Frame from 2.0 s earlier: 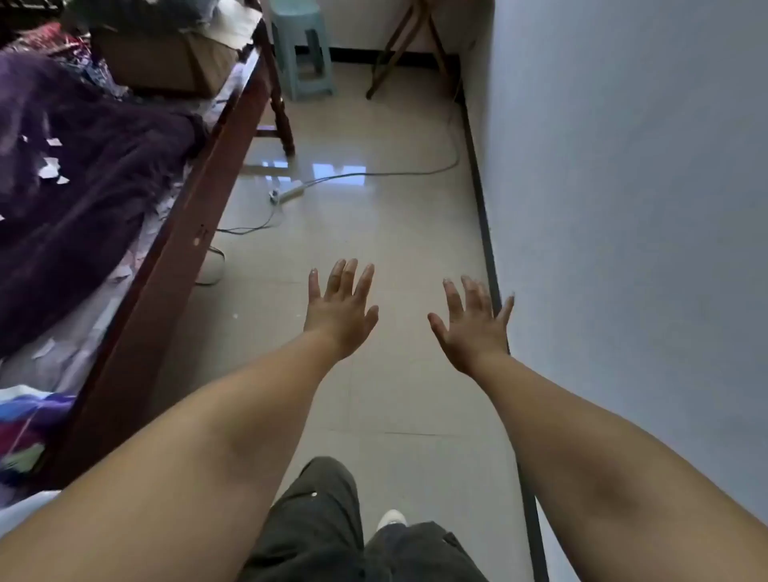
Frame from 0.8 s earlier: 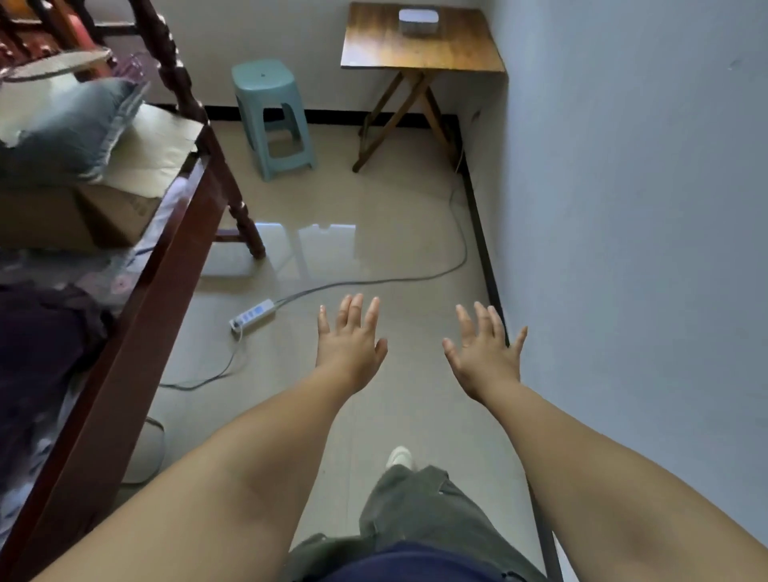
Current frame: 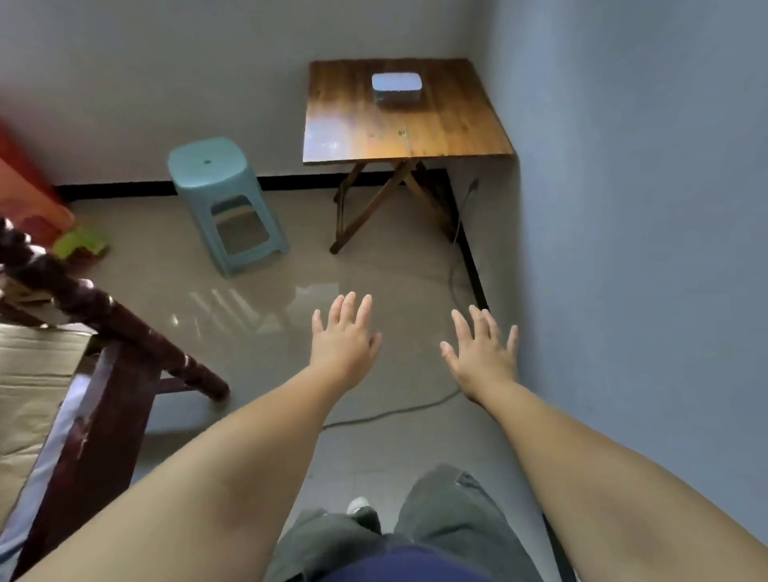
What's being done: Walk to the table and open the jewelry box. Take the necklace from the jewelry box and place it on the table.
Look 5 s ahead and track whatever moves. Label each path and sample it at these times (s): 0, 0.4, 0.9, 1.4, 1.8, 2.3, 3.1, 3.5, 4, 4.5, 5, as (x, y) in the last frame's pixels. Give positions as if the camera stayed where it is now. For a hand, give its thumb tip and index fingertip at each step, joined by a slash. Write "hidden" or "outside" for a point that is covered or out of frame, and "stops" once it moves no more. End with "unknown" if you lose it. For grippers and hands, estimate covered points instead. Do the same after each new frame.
silver necklace with round pale pendant: hidden hidden hidden hidden hidden (379, 91) (379, 91) (378, 90) (380, 83) (378, 44) (347, 62)
left hand: (375, 327)/(364, 291) (402, 208)/(393, 185) (385, 123)/(375, 110) (387, 81)/(374, 75) (375, 79)/(376, 88) (374, 90)/(371, 90) (372, 93)/(371, 91) (373, 92)/(373, 90) (373, 92)/(372, 91) (375, 55)/(380, 62) (339, 66)/(342, 63)
right hand: (446, 339)/(459, 308) (452, 212)/(462, 194) (425, 124)/(430, 113) (404, 90)/(408, 80) (399, 105)/(396, 91) (413, 45)/(412, 47) (386, 82)/(379, 87) (382, 93)/(381, 96) (381, 84)/(379, 88) (383, 46)/(377, 41) (356, 83)/(355, 82)

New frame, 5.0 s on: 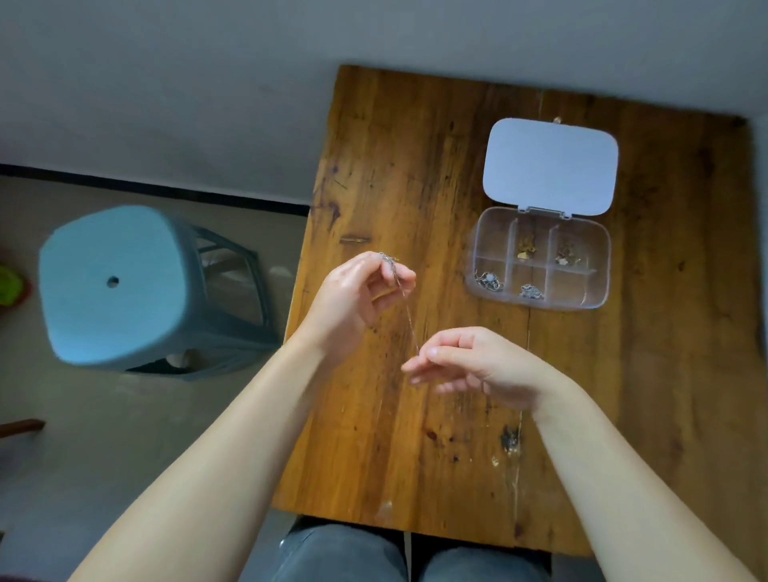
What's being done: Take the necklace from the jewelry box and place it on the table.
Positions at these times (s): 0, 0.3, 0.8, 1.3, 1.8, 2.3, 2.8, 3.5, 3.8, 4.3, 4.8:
silver necklace with round pale pendant: (404, 300) (380, 276) (394, 296) (379, 342) (376, 328) stops
gold necklace with red pendant: (526, 250) (526, 250) (526, 250) (526, 250) (526, 250) (521, 253) (570, 242) (443, 366) (433, 366) (436, 387) (436, 387)
left hand: (383, 261)/(391, 281) (382, 270)/(380, 292) (380, 287)/(393, 295) (382, 261)/(388, 270) (389, 276)/(390, 270) (479, 289)/(478, 284) (547, 274)/(548, 246) (447, 312)/(437, 311) (444, 316)/(437, 310) (486, 292)/(484, 278) (491, 286)/(482, 280)
right hand: (421, 353)/(415, 366) (410, 275)/(386, 271) (421, 302)/(407, 293) (378, 415)/(375, 415) (378, 386)/(381, 387) (530, 259)/(517, 243) (563, 232)/(556, 230) (441, 422)/(438, 423) (416, 423)/(422, 436) (598, 272)/(571, 251) (559, 261)/(559, 257)

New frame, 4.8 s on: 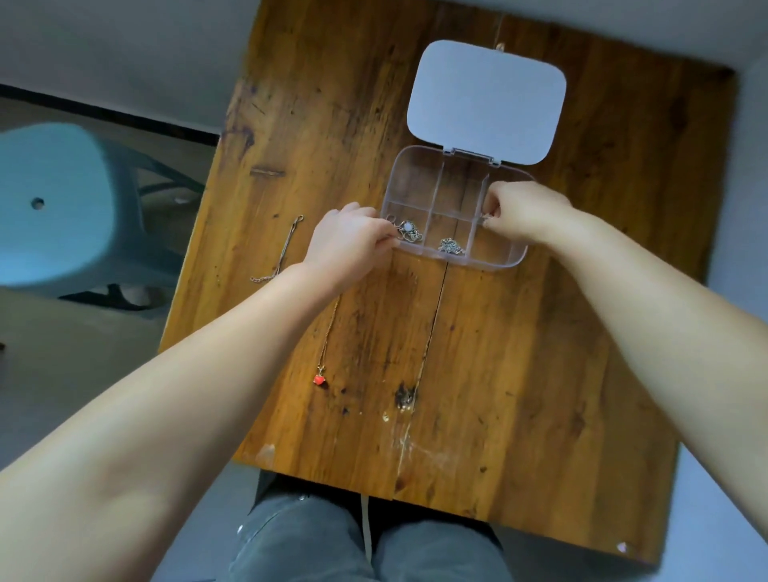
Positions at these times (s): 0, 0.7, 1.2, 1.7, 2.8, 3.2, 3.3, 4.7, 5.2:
rose-gold necklace with flower pendant: (487, 216) (486, 252) (389, 336) (397, 331) stops
silver necklace with round pale pendant: (407, 230) (407, 230) (407, 230) (407, 230) (472, 238) (490, 365) (477, 380) (469, 358) (469, 358)
silver necklace with small crystal pendant: (451, 246) (451, 246) (451, 246) (451, 246) (451, 246) (451, 246) (451, 246) (447, 252) (513, 269)
left hand: (400, 233)/(396, 227) (470, 243)/(456, 267) (410, 283)/(404, 284) (401, 293)/(417, 281) (460, 245)/(458, 255) (515, 288)/(482, 303) (507, 311)/(480, 322) (395, 236)/(401, 233) (500, 293)/(501, 313)
right hand: (488, 215)/(490, 211) (510, 258)/(505, 253) (386, 391)/(391, 398) (412, 346)/(411, 343) (483, 230)/(482, 231) (485, 434)/(480, 427) (464, 438)/(461, 435) (440, 261)/(437, 253) (539, 228)/(535, 234)

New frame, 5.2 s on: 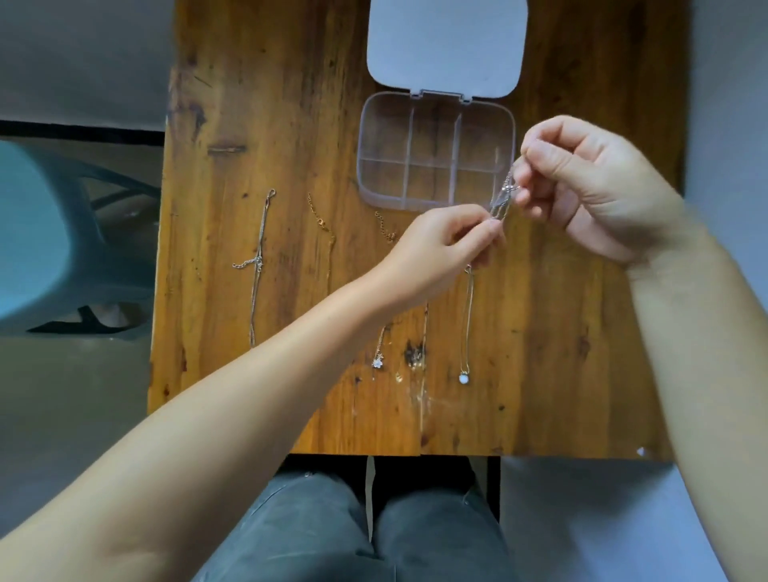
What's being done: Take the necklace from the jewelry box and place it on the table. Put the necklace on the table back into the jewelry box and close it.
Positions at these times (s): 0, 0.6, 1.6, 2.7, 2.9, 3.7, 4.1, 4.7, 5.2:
silver necklace with round pale pendant: (257, 270) (257, 270) (257, 270) (257, 270) (257, 270) (240, 282) (324, 170) (395, 140) (391, 139)
silver necklace with small crystal pendant: (505, 196) (608, 310) (620, 329) (542, 328) stops
left hand: (495, 224)/(499, 246) (510, 282)/(537, 283) (597, 318)/(609, 365) (543, 248)/(555, 242) (447, 271)/(456, 263) (215, 319)/(215, 326) (281, 194)/(277, 206) (363, 134)/(357, 132) (344, 352)/(321, 350)
right hand: (527, 144)/(524, 149) (694, 310)/(670, 313) (607, 306)/(594, 304) (535, 372)/(536, 367) (498, 320)/(488, 317) (246, 317)/(251, 314) (355, 141)/(345, 153) (411, 119)/(403, 111) (338, 256)/(329, 240)

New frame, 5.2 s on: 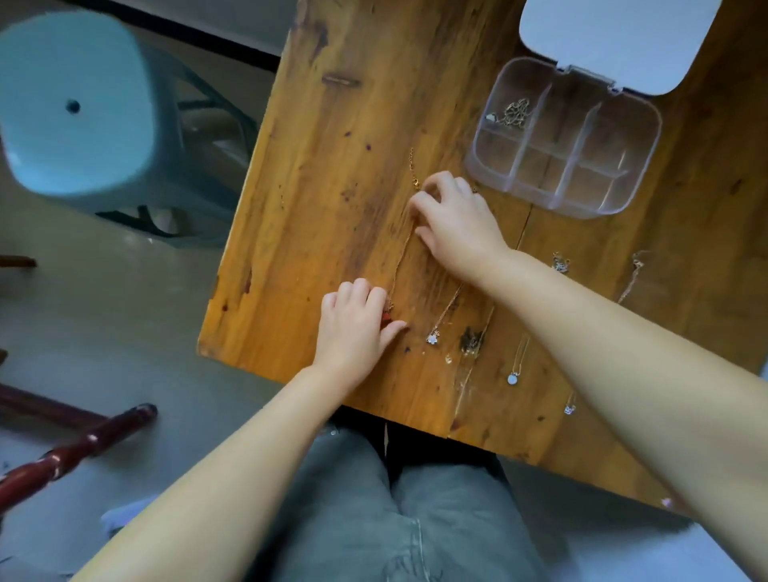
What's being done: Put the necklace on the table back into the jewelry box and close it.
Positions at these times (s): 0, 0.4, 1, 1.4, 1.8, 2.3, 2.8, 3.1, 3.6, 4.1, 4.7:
gold necklace with red pendant: (402, 250) (410, 232) (637, 63) (593, 93) (559, 115) stops
silver necklace with round pale pendant: (524, 340) (524, 340) (524, 340) (524, 340) (524, 340) (549, 304) (521, 135) (499, 159) stops
silver necklace with small crystal pendant: (626, 292) (626, 292) (626, 292) (626, 292) (626, 292) (626, 292) (626, 292) (626, 292) (626, 292) (656, 345) (695, 273)
left hand: (401, 320)/(378, 311) (383, 271)/(376, 272) (599, 69)/(607, 66) (565, 111)/(577, 115) (534, 371)/(517, 346) (529, 340)/(517, 331) (511, 136)/(497, 128) (509, 156)/(499, 140) (567, 429)/(581, 403) (569, 386)/(573, 379) (669, 237)/(665, 245)
right hand: (423, 223)/(418, 204) (440, 197)/(436, 209) (692, 34)/(677, 20) (668, 96)/(663, 80) (577, 279)/(579, 269) (580, 252)/(573, 257) (546, 112)/(540, 112) (592, 134)/(579, 125) (629, 274)/(644, 270) (652, 269)/(653, 263) (657, 232)/(599, 260)

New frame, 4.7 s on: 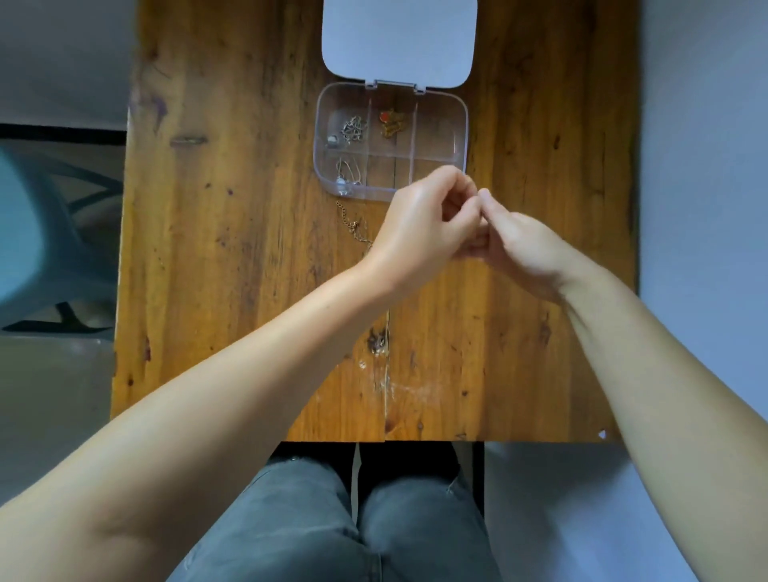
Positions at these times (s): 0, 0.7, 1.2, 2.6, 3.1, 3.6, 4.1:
rose-gold necklace with flower pendant: (358, 230) (358, 230) (358, 230) (512, 274) (574, 298) (564, 295) (564, 295)
silver necklace with small crystal pendant: (478, 222) (399, 156) (391, 175) stops
left hand: (471, 199)/(470, 206) (381, 144)/(382, 150) (363, 178)/(361, 183) (477, 353)/(480, 343) (558, 373)/(556, 362) (324, 86)/(317, 79) (315, 36)/(322, 31)
right hand: (469, 197)/(437, 235) (411, 128)/(398, 128) (414, 176)/(402, 179) (524, 192)/(514, 181) (585, 224)/(570, 218) (503, 78)/(501, 68) (480, 55)/(476, 45)

